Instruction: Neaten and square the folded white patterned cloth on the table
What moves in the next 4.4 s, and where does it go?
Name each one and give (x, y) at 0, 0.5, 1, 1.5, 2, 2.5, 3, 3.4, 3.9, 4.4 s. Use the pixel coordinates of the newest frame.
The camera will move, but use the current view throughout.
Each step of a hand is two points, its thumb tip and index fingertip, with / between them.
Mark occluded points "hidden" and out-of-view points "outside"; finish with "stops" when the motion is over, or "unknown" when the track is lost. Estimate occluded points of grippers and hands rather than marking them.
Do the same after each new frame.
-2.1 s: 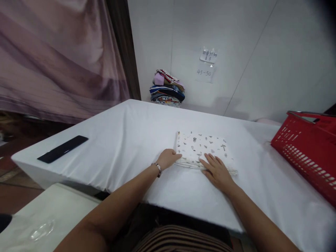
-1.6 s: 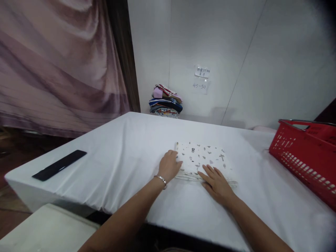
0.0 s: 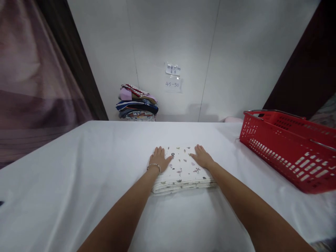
folded white patterned cloth: (182, 167) (182, 166) (179, 166) (180, 168) (179, 168) (180, 168) (179, 168) (179, 169) (179, 172) (178, 172)
left hand: (171, 156)/(163, 149) (162, 161)/(154, 152) (158, 167)/(149, 157) (180, 178)/(178, 169) (206, 189)/(207, 182) (208, 193)/(210, 186) (208, 194)/(210, 187) (210, 199)/(209, 190) (143, 188)/(146, 181) (141, 186)/(146, 183)
right hand: (191, 154)/(195, 147) (204, 161)/(205, 152) (207, 171)/(210, 163) (214, 181)/(211, 173) (215, 182)/(211, 172) (215, 188)/(209, 173) (213, 186)/(209, 172) (211, 186)/(209, 173) (211, 187)/(209, 175) (211, 192)/(203, 188)

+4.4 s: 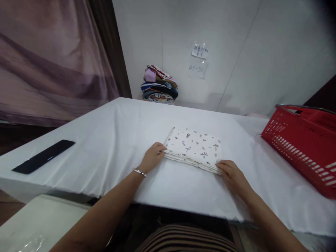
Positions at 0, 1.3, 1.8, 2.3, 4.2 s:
left hand: (163, 151)/(167, 151) (172, 155)/(173, 155) (168, 155)/(170, 158) (168, 155)/(169, 157) (180, 131)/(175, 131)
right hand: (221, 169)/(214, 166) (190, 155)/(188, 157) (190, 157)/(187, 157) (188, 159)/(185, 157) (211, 143)/(212, 138)

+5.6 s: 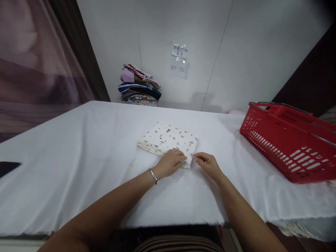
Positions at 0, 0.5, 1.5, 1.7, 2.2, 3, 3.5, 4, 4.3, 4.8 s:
left hand: (184, 163)/(188, 160) (184, 162)/(187, 161) (185, 163)/(186, 166) (186, 162)/(186, 165) (183, 168)/(184, 169) (185, 166)/(182, 170) (185, 166)/(186, 163) (179, 167)/(183, 161) (168, 161)/(170, 156) (140, 150)/(139, 154)
right hand: (196, 158)/(193, 157) (191, 165)/(192, 166) (188, 166)/(191, 166) (189, 164)/(190, 166) (191, 164)/(190, 166) (189, 169)/(190, 166) (189, 167)/(190, 168) (187, 169)/(186, 166) (187, 168)/(185, 166) (186, 170)/(186, 169)

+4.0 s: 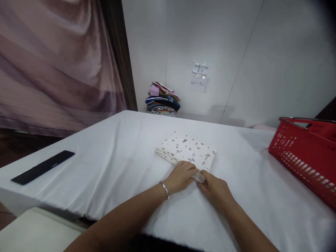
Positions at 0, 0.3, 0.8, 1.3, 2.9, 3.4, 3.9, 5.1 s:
left hand: (194, 178)/(199, 173) (183, 170)/(186, 166) (158, 155)/(157, 159) (164, 155)/(163, 157) (161, 147)/(161, 149) (163, 151)/(163, 146) (171, 158)/(174, 161) (181, 164)/(182, 167)

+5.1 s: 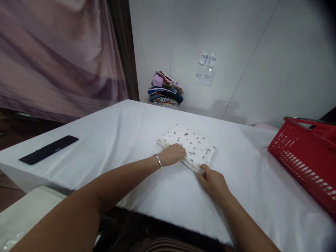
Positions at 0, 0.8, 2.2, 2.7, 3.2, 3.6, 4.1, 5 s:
left hand: (182, 155)/(182, 158) (186, 162)/(188, 163) (158, 141)/(161, 140) (168, 140)/(172, 137) (166, 136)/(167, 135) (166, 137)/(163, 134) (169, 146)/(168, 138) (176, 152)/(176, 144)
right hand: (199, 173)/(199, 170) (199, 174)/(199, 169) (198, 176)/(193, 168) (198, 175)/(192, 169) (205, 164)/(202, 160) (208, 148)/(215, 141) (196, 142)/(197, 134) (202, 144)/(204, 139)

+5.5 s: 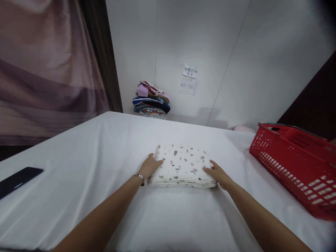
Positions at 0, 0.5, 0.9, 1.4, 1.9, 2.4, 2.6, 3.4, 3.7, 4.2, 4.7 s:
folded white patterned cloth: (182, 165) (184, 165) (184, 165) (182, 165) (184, 164) (194, 181) (187, 183) stops
left hand: (162, 161)/(154, 154) (164, 170)/(154, 159) (159, 176)/(159, 165) (148, 182)/(162, 174) (153, 177)/(161, 169) (165, 149)/(166, 153) (166, 156)/(167, 160) (180, 168)/(175, 156) (179, 168)/(173, 156) (169, 162)/(163, 152) (168, 168)/(162, 169)
right hand: (204, 167)/(209, 160) (208, 168)/(209, 162) (216, 176)/(216, 164) (216, 186)/(208, 171) (212, 179)/(208, 168) (217, 149)/(214, 150) (207, 156)/(205, 160) (190, 167)/(191, 155) (191, 166)/(192, 155) (205, 165)/(207, 156) (216, 183)/(218, 172)

